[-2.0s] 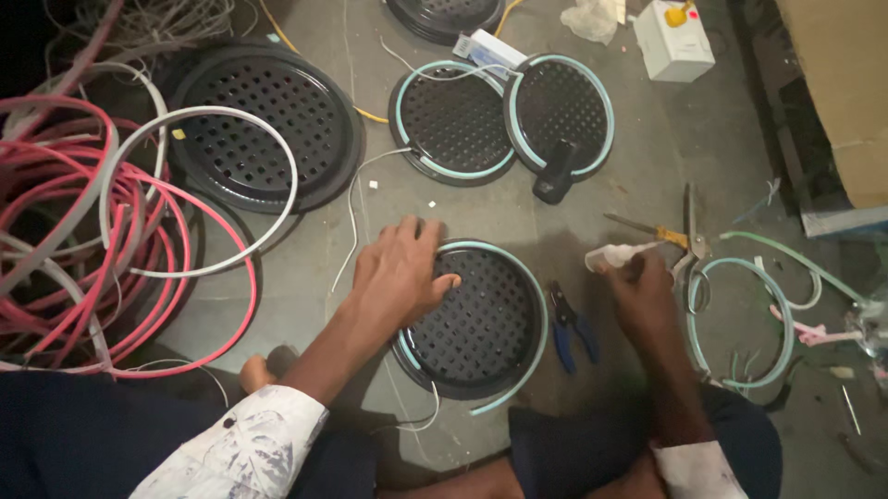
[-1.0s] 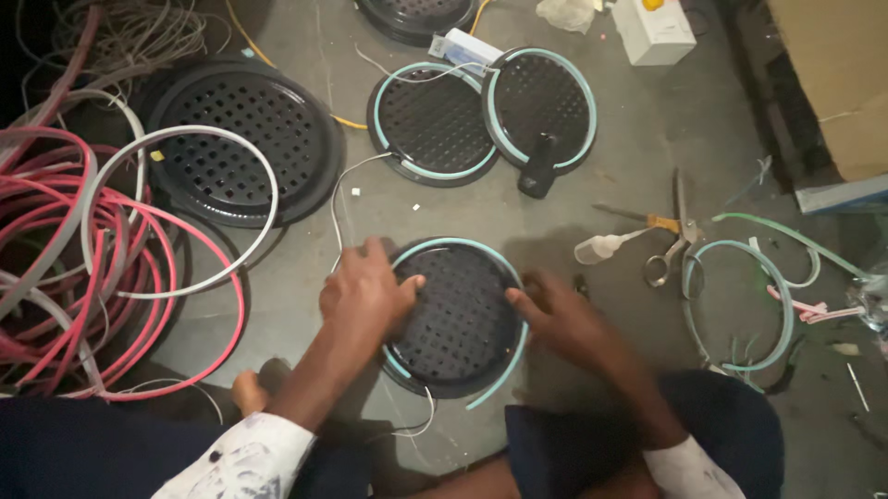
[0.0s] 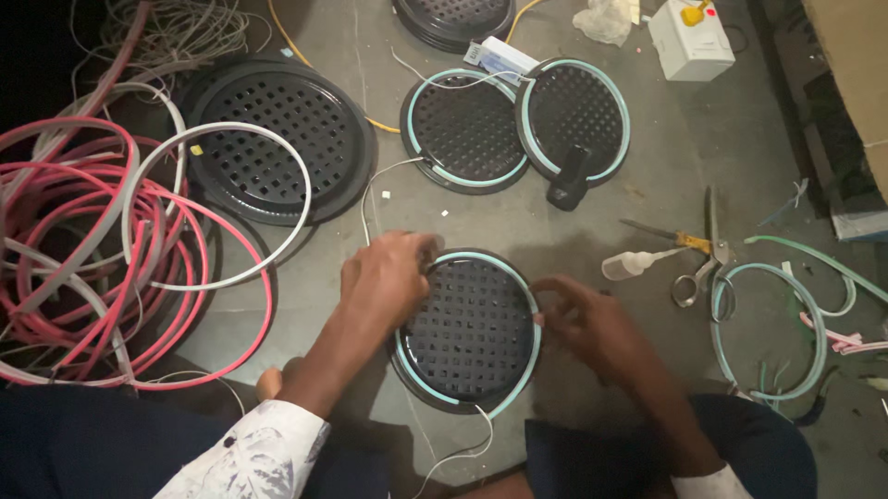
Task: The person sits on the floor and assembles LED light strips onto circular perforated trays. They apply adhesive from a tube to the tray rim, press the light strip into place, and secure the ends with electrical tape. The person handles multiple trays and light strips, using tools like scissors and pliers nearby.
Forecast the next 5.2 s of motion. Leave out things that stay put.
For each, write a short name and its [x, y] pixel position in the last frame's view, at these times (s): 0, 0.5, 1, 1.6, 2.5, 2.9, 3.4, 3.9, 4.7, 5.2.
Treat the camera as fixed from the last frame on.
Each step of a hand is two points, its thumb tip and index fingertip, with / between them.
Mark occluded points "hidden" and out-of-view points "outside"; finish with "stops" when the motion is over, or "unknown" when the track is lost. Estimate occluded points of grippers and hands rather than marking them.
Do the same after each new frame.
small white glue bottle with long nozzle: [630, 263] [630, 263] [630, 263] [631, 251] [560, 256] [560, 258] [559, 259] [560, 259] [619, 250] [603, 261]
left hand: [417, 276]/[435, 249] [416, 270]/[431, 247] [410, 269]/[431, 254] [412, 271]/[426, 261] [410, 268]/[429, 258] [417, 272]/[441, 256] [416, 273]/[442, 254] [418, 270]/[443, 253] [453, 291]/[443, 249] [461, 319]/[444, 243]
right hand: [539, 318]/[533, 292] [534, 324]/[533, 293] [559, 306]/[568, 293] [625, 252]/[629, 245] [571, 271]/[567, 241] [573, 271]/[564, 244] [571, 268]/[557, 243] [578, 266]/[558, 244] [613, 257]/[631, 240] [607, 292]/[632, 284]

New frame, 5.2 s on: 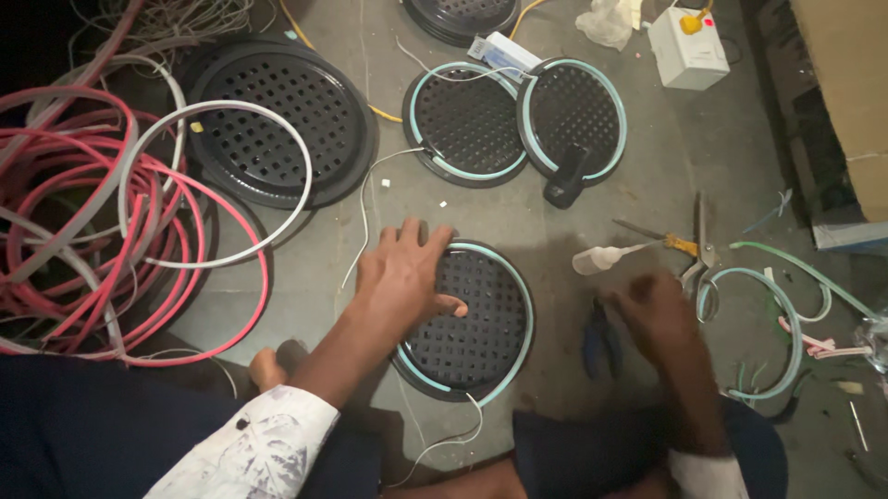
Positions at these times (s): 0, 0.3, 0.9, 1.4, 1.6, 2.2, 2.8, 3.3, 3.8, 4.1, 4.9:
small white glue bottle with long nozzle: [599, 259] [599, 259] [599, 259] [599, 259] [599, 259] [611, 257] [565, 277] [562, 279] [561, 277] [563, 277] [610, 263]
left hand: [460, 312]/[447, 234] [462, 309]/[433, 240] [428, 250]/[421, 241] [428, 268]/[446, 243] [422, 264]/[441, 247] [425, 266]/[445, 247] [424, 264]/[447, 244] [423, 264]/[443, 248] [422, 267]/[443, 248] [425, 264]/[441, 249] [466, 333]/[450, 236]
right hand: [604, 292]/[629, 285] [524, 321]/[531, 318] [524, 297]/[513, 261] [529, 309]/[520, 274] [572, 313]/[594, 327] [604, 257]/[610, 230] [566, 293]/[567, 262] [564, 289]/[558, 261] [561, 289]/[558, 262] [565, 291]/[560, 261] [601, 267]/[621, 255]

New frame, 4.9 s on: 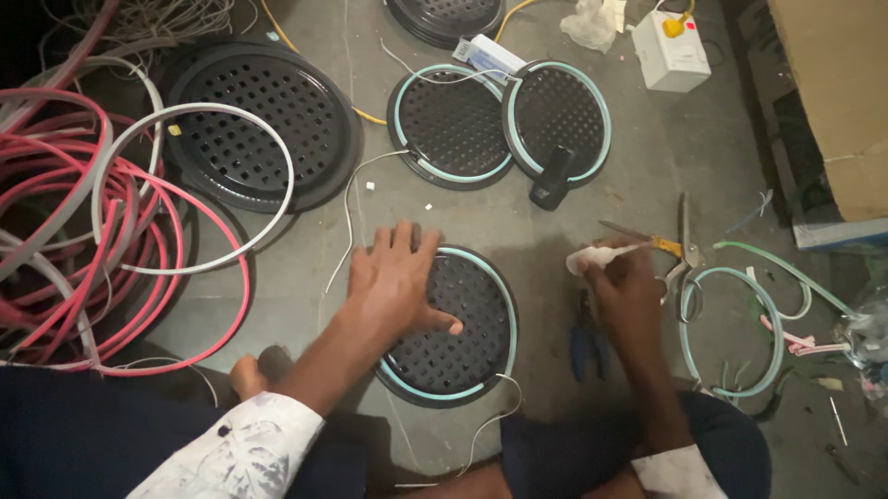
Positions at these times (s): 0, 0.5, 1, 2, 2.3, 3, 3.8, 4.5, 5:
round black perforated tray with light blue LED strip: [443, 326] [432, 320] [428, 338] [427, 336] [426, 339] [425, 337] [444, 337] stops
left hand: [452, 330]/[435, 234] [440, 316]/[390, 242] [392, 278]/[354, 254] [387, 262]/[400, 253] [393, 270]/[416, 254] [415, 367]/[409, 259] [463, 263]/[476, 256] [459, 259]/[472, 253] [400, 275]/[427, 253]
right hand: [585, 262]/[604, 251] [598, 282]/[629, 277] [512, 292]/[501, 271] [495, 309]/[486, 285] [495, 312]/[482, 279] [505, 315]/[477, 277] [502, 291]/[502, 263] [500, 281]/[500, 266] [498, 285]/[492, 272]

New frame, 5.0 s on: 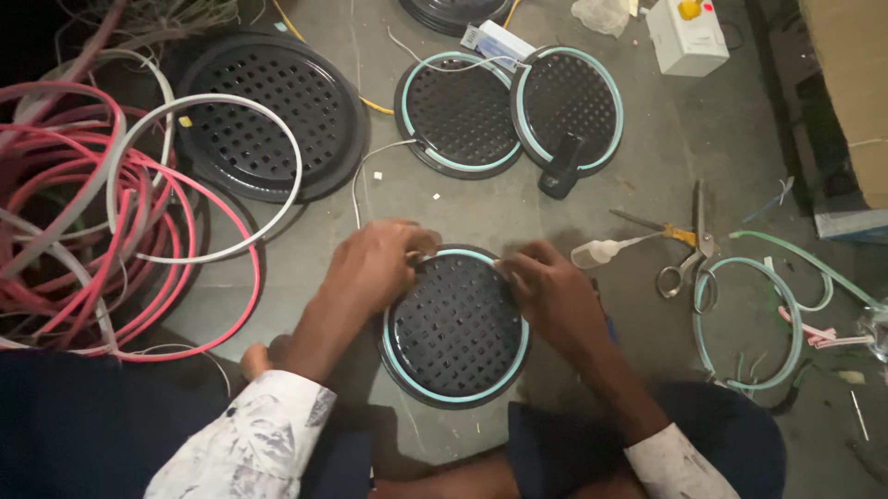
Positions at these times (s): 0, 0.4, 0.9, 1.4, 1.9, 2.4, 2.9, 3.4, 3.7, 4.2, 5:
small white glue bottle with long nozzle: [598, 252] [598, 252] [598, 250] [605, 234] [536, 269] [526, 266] [524, 266] [530, 267] [556, 268] [562, 276] [553, 262]
left hand: [408, 268]/[435, 247] [416, 271]/[436, 246] [406, 267]/[429, 249] [410, 259]/[432, 248] [405, 263]/[429, 248] [407, 263]/[428, 249] [410, 265]/[429, 252] [408, 261]/[430, 248] [407, 261]/[429, 247] [405, 265]/[426, 251] [398, 278]/[379, 260]
right hand: [507, 279]/[501, 265] [504, 277]/[500, 259] [590, 263]/[622, 250] [598, 249]/[598, 207] [551, 285]/[541, 256] [547, 281]/[531, 252] [548, 281]/[526, 252] [548, 280]/[535, 252] [561, 279]/[558, 250] [559, 297]/[564, 273] [546, 277]/[550, 255]

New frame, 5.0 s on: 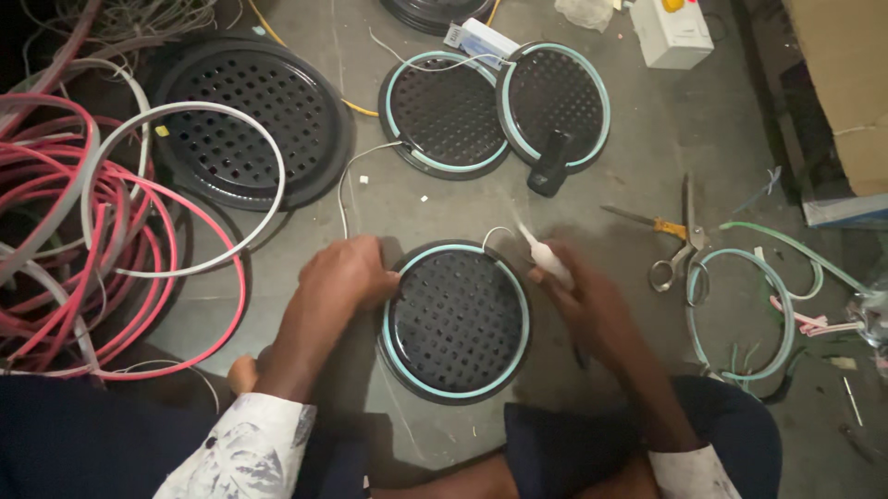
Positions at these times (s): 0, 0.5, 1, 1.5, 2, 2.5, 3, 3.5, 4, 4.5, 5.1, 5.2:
small white glue bottle with long nozzle: [548, 261] [563, 267] [546, 265] [540, 260] [541, 259] [555, 263] [604, 275] [591, 280] [589, 280] [580, 276] stops
left hand: [392, 281]/[373, 264] [411, 259]/[428, 244] [408, 258]/[433, 241] [410, 253]/[434, 240] [411, 255]/[432, 242] [413, 254]/[434, 240] [459, 247]/[469, 241] stops
right hand: [542, 275]/[546, 254] [560, 279]/[565, 249] [553, 281]/[552, 250] [553, 276]/[546, 244] [556, 275]/[545, 243] [560, 278]/[560, 248] [606, 289]/[608, 261] [599, 296]/[595, 264] [592, 294]/[592, 265] [590, 296]/[585, 260] stops

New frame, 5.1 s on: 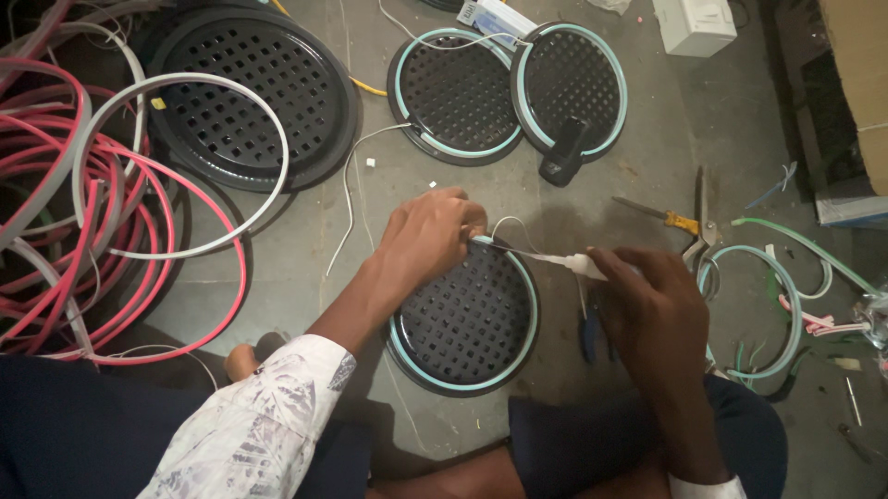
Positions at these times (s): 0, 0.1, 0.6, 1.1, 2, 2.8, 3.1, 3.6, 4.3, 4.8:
small white glue bottle with long nozzle: [587, 266] [586, 265] [593, 265] [617, 259] [594, 232] stops
left hand: [460, 232]/[471, 231] [459, 232]/[473, 230] [462, 233]/[473, 231] [462, 234]/[475, 229] [457, 237]/[476, 230] [452, 239]/[468, 232] [452, 239]/[464, 230] [448, 235]/[460, 229] [431, 227]/[443, 223] [421, 228]/[442, 224]
right hand: [595, 287]/[595, 249] [601, 289]/[594, 249] [603, 284]/[599, 249] [615, 273]/[622, 243] [591, 242]/[605, 223] [526, 276]/[514, 240] [487, 251]/[480, 237] [480, 246]/[476, 233] [479, 245]/[477, 235] [493, 244]/[482, 225]

